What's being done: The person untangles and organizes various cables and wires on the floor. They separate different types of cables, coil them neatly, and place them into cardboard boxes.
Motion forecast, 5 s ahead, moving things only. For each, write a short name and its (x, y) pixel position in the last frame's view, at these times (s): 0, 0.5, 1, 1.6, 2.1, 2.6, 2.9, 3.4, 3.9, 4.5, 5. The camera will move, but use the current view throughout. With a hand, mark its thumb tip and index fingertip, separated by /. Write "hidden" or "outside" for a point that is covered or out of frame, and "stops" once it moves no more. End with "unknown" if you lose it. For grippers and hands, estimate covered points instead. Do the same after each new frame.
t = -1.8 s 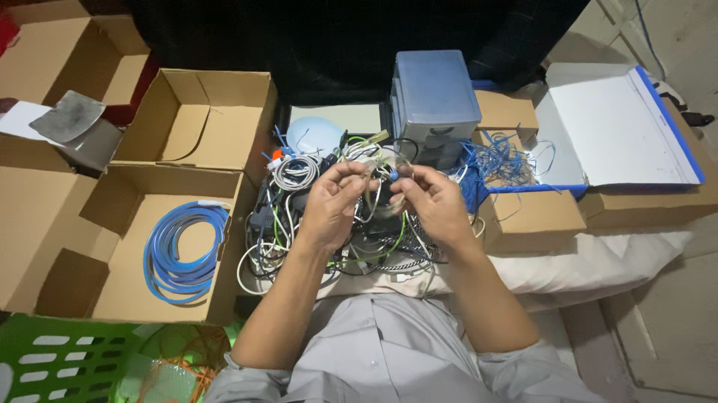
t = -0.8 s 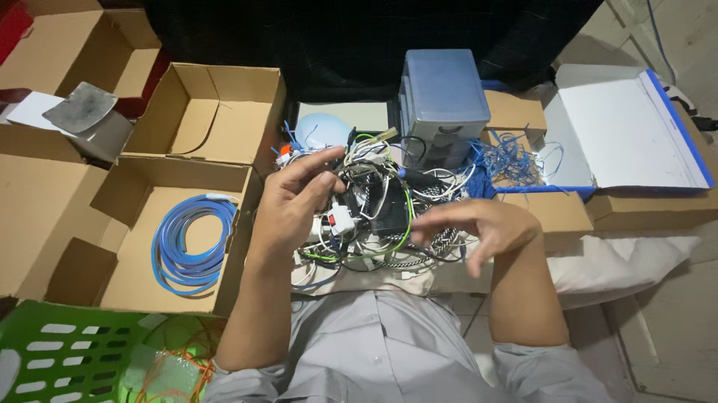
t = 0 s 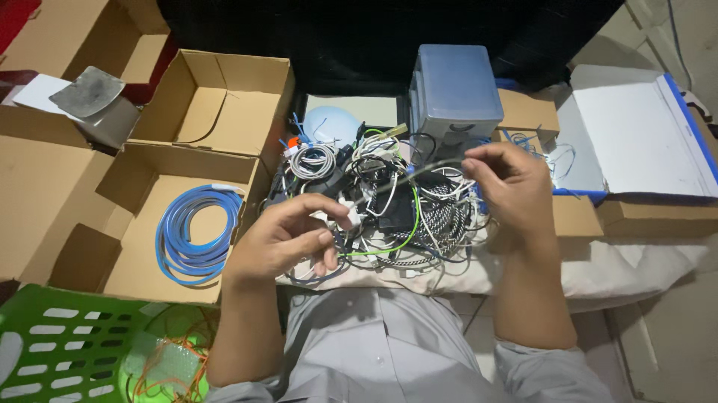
thin grey cable: (404, 179) (370, 168) (364, 178) (376, 167) (378, 165) (373, 168) (377, 164) (381, 163) (385, 163) (380, 166) (376, 170)
left hand: (327, 237)/(341, 214) (318, 197)/(325, 187) (337, 201)/(339, 191) (366, 174)/(368, 163) (351, 175)/(357, 159) (359, 164)/(355, 155) (362, 167)/(359, 158) (360, 174)/(364, 163) (372, 175)/(370, 160) (358, 167)/(359, 161) (351, 162)/(351, 159)
right hand: (467, 161)/(469, 154) (413, 152)/(409, 143) (383, 166)/(386, 158) (383, 174)/(385, 161) (393, 171)/(399, 161) (389, 185)/(386, 175) (393, 177)/(391, 161) (398, 171)/(399, 159) (404, 177)/(404, 163) (399, 177)/(399, 168) (397, 180)/(393, 172)

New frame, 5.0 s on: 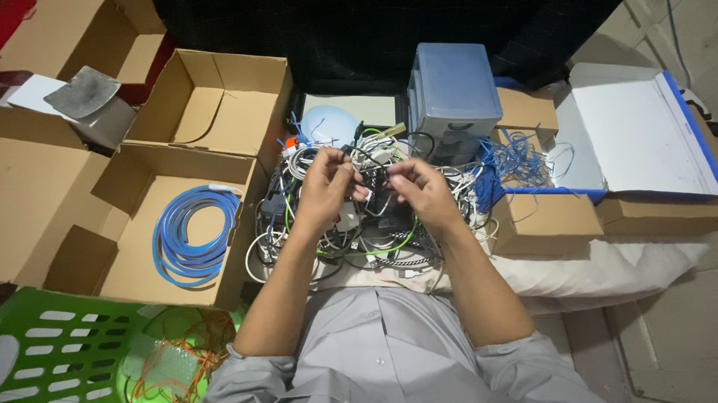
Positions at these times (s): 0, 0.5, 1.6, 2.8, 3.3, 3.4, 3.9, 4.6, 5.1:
thin grey cable: (374, 171) (379, 177) (393, 227) (388, 170) hidden hidden hidden hidden hidden
white cord with inline switch: (380, 149) (380, 149) (380, 149) (380, 149) (368, 151) (368, 152) (368, 143) (367, 140) (362, 142)
left hand: (349, 164)/(349, 161) (361, 185)/(357, 179) (380, 225)/(383, 170) (356, 189)/(358, 174) (336, 180)/(337, 172) (336, 180)/(335, 172) (344, 162)/(336, 136) (332, 140)/(340, 124) (338, 142)/(336, 131)
right hand: (395, 181)/(391, 174) (396, 182)/(397, 179) (409, 238)/(404, 220) (421, 178)/(424, 170) (397, 145)/(382, 136) (399, 143)/(386, 137) (389, 129)/(391, 120) (385, 148)/(383, 117) (384, 139)/(384, 134)

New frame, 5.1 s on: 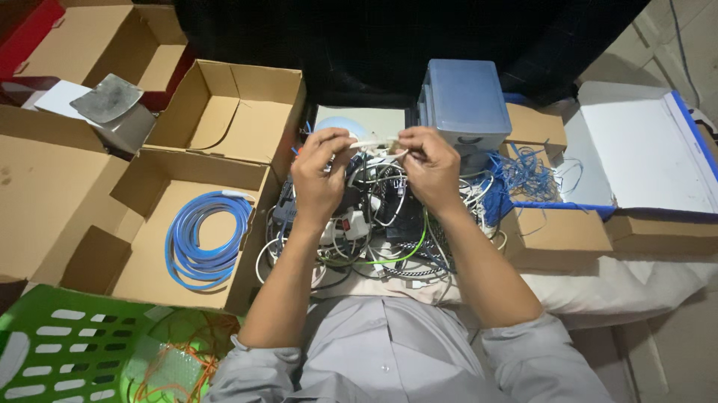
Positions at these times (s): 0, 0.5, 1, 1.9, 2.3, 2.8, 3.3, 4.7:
white cord with inline switch: (377, 151) (378, 165) (379, 175) (379, 185) (374, 193) (363, 210) (372, 203) (379, 183)
left hand: (352, 150)/(351, 139) (355, 175)/(352, 168) (334, 173)/(331, 176) (294, 185)/(325, 187) (272, 192)/(300, 197) (258, 194)/(288, 216) (278, 206)/(299, 219) (310, 226)/(300, 224)
right hand: (396, 148)/(397, 143) (411, 167)/(407, 146) (428, 168)/(421, 163) (475, 168)/(448, 175) (484, 172)/(452, 186) (480, 167)/(455, 198) (473, 152)/(460, 176) (322, 172)/(336, 169)

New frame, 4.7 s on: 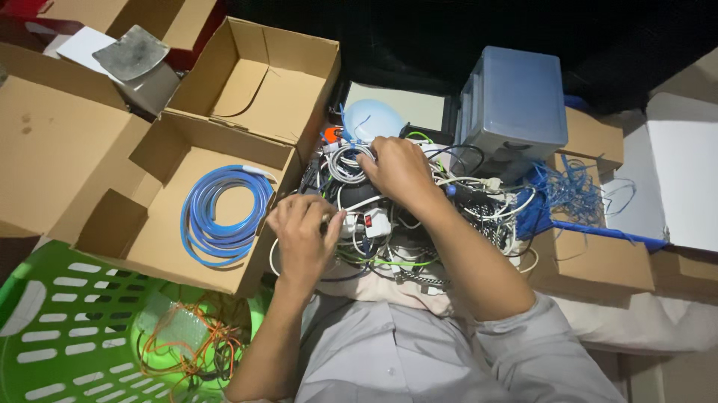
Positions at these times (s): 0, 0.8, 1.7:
coiled light grey cable with blue tie: (351, 163) (406, 220) (428, 245)
left hand: (343, 216)/(332, 212) (404, 197)/(400, 182) (408, 197)/(406, 199)
right hand: (360, 158)/(375, 156) (403, 215)/(410, 203) (428, 223)/(421, 213)

